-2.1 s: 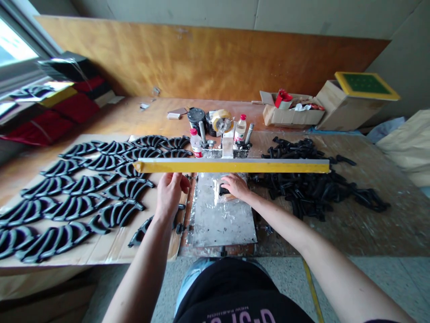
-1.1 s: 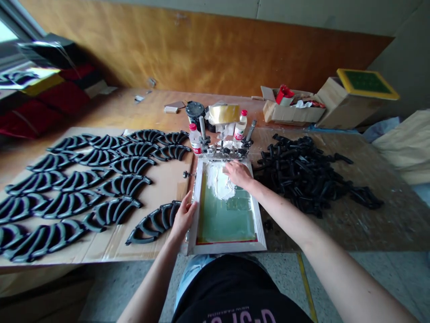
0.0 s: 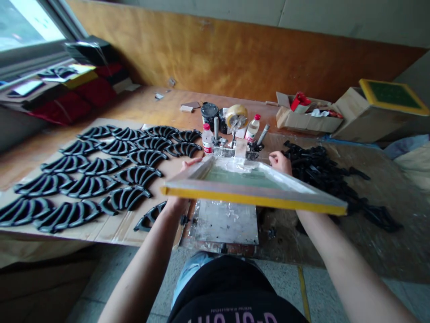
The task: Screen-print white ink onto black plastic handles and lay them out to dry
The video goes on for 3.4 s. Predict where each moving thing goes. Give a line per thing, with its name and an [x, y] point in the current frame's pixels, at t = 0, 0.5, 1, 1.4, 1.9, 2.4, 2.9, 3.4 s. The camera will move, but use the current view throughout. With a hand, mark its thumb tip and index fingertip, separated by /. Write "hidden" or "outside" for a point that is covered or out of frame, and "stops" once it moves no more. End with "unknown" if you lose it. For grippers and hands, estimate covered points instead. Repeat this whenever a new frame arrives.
screen-printing frame with yellow edge: [245, 181] [266, 164] stops
bunch of nested black handles: [150, 217] [152, 211] [150, 209] [150, 207] [153, 208] [169, 160] [174, 161] [175, 163]
left hand: [187, 163]/[201, 162] [164, 214]/[166, 210] [160, 224]/[159, 216] [161, 221]/[160, 216] [160, 220]/[161, 217] [168, 167]/[169, 167] [172, 170]/[170, 165] [181, 195]/[184, 195]
right hand: [268, 158]/[266, 155] [184, 218]/[178, 215] [165, 222]/[170, 217] [168, 219]/[167, 212] [167, 221]/[166, 215] [175, 170]/[175, 166] [175, 171]/[175, 166] [230, 186]/[230, 181]

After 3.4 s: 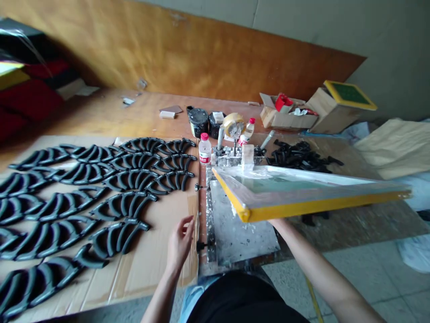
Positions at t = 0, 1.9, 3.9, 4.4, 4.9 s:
screen-printing frame with yellow edge: [296, 190] [246, 217] [213, 179] [242, 172] hidden
small wooden squeegee: [248, 156] [249, 170] [251, 155] [251, 155] [254, 172]
black plastic handle: hidden hidden [172, 256] [177, 255] [181, 255]
black plastic handle: hidden hidden [298, 191] [244, 199] hidden
left hand: [194, 221]/[195, 218] [225, 224]/[212, 212] [176, 251]/[170, 271] [212, 179]/[221, 181] unknown
right hand: [243, 197]/[241, 191] [254, 176]/[253, 165] [300, 185]/[297, 181] [248, 203]/[243, 200] [254, 176]/[253, 166]

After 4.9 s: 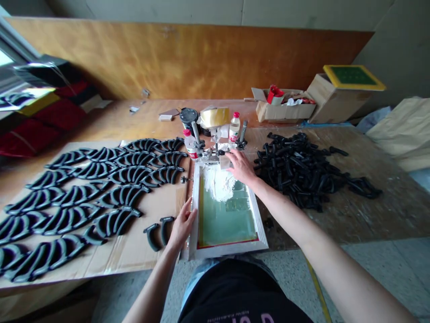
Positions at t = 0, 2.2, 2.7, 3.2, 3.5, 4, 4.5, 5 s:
screen-printing frame with yellow edge: hidden [211, 169] [224, 165] [228, 208] [227, 206] [225, 207] [227, 201] [223, 165]
small wooden squeegee: [225, 161] [228, 150] [228, 150] [228, 150] [223, 165] [219, 188] [223, 148] [223, 148]
black plastic handle: hidden [275, 180] [222, 189] hidden hidden hidden hidden [213, 200]
right hand: [231, 166]/[229, 156] [273, 182]/[271, 178] [220, 185]/[217, 180] [252, 166]/[250, 160] [226, 170]/[224, 162] [227, 190]/[224, 193] [242, 149]/[239, 140] [221, 205]/[221, 204]

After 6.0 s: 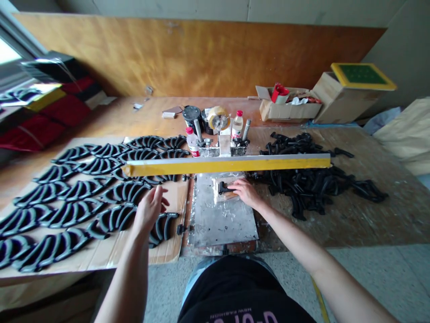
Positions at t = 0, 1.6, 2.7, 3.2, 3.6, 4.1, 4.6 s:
screen-printing frame with yellow edge: [228, 164] [226, 207] [223, 166] [223, 166] [226, 184] [226, 205] [225, 205]
small wooden squeegee: [225, 145] [224, 164] [225, 146] [225, 146] [225, 146] [226, 172] [226, 194]
black plastic handle: [226, 188] hidden hidden hidden [133, 247] stops
black plastic handle: hidden hidden [275, 182] [225, 188] hidden hidden hidden
left hand: [163, 181]/[170, 185] [194, 202]/[190, 193] unknown
right hand: [234, 191]/[229, 188] [224, 169]/[217, 157] [275, 182]/[278, 174] [233, 191]/[227, 189] [246, 179]/[244, 176] [224, 176]/[223, 176] [228, 194]/[223, 195]

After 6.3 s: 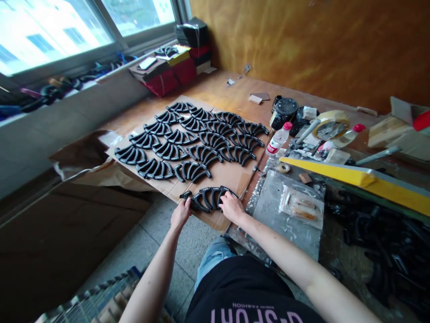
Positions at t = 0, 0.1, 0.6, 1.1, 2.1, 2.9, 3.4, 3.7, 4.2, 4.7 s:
screen-printing frame with yellow edge: [359, 184] [359, 184] [359, 184] [359, 184] [359, 184] [359, 184] [320, 230] [294, 225] [297, 223] [318, 235]
small wooden squeegee: [336, 158] [336, 158] [336, 158] [336, 158] [336, 158] [336, 158] [336, 158] [323, 182] [320, 208] [336, 176]
black plastic handle: [225, 192] [225, 192] [228, 193] [245, 178] hidden hidden hidden hidden hidden hidden
black plastic handle: [216, 197] [216, 197] [221, 193] [237, 177] hidden hidden hidden hidden hidden hidden
black plastic handle: [209, 199] [208, 198] [214, 196] [231, 177] hidden hidden hidden hidden hidden hidden
black plastic handle: [202, 200] [202, 200] [206, 195] [225, 177] hidden hidden hidden hidden hidden hidden
black plastic handle: [196, 204] [196, 204] [199, 199] [218, 179] hidden hidden hidden hidden hidden hidden
black plastic handle: [186, 196] [187, 195] [188, 197] [188, 197] hidden [256, 219] stops
left hand: [191, 198]/[191, 207] [191, 198]/[189, 207] [209, 209]/[205, 203] [226, 190]/[224, 185] unknown
right hand: [220, 206]/[222, 204] [220, 207]/[221, 203] [218, 206]/[218, 201] [233, 186]/[235, 182] [355, 230]/[353, 224] [305, 212]/[300, 205] [364, 213]/[350, 206] [321, 186]/[319, 176] [309, 212]/[306, 212] [332, 176]/[339, 158]

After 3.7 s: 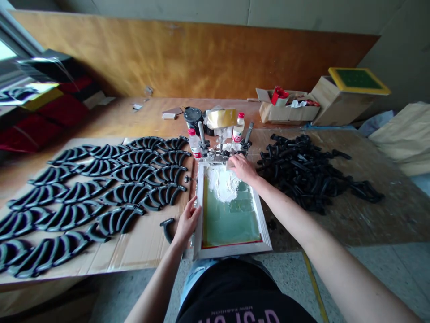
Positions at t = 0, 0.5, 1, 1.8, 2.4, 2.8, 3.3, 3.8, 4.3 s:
screen-printing frame with yellow edge: [230, 208] [230, 206] [233, 208] [226, 169] [226, 169] [232, 206] [229, 206] [230, 207] [234, 189]
small wooden squeegee: [230, 164] [231, 186] [227, 157] [230, 150] [230, 150] [230, 150] [228, 180] [230, 195] [229, 151]
black plastic handle: hidden hidden hidden [178, 225] [163, 235] [163, 235] [163, 235] [163, 235] hidden
black plastic handle: hidden hidden hidden [261, 185] [231, 191] hidden hidden hidden hidden
left hand: [201, 207]/[197, 197] [201, 206]/[197, 198] [192, 198]/[194, 193] [177, 219]/[184, 226] [172, 190]/[175, 196] [186, 193]/[195, 190] [200, 209]/[197, 202] [200, 209]/[196, 202] [178, 174]/[190, 172]
right hand: [231, 167]/[228, 161] [230, 192]/[229, 194] [232, 157]/[229, 143] [262, 193]/[254, 192] [235, 195]/[233, 193] unknown

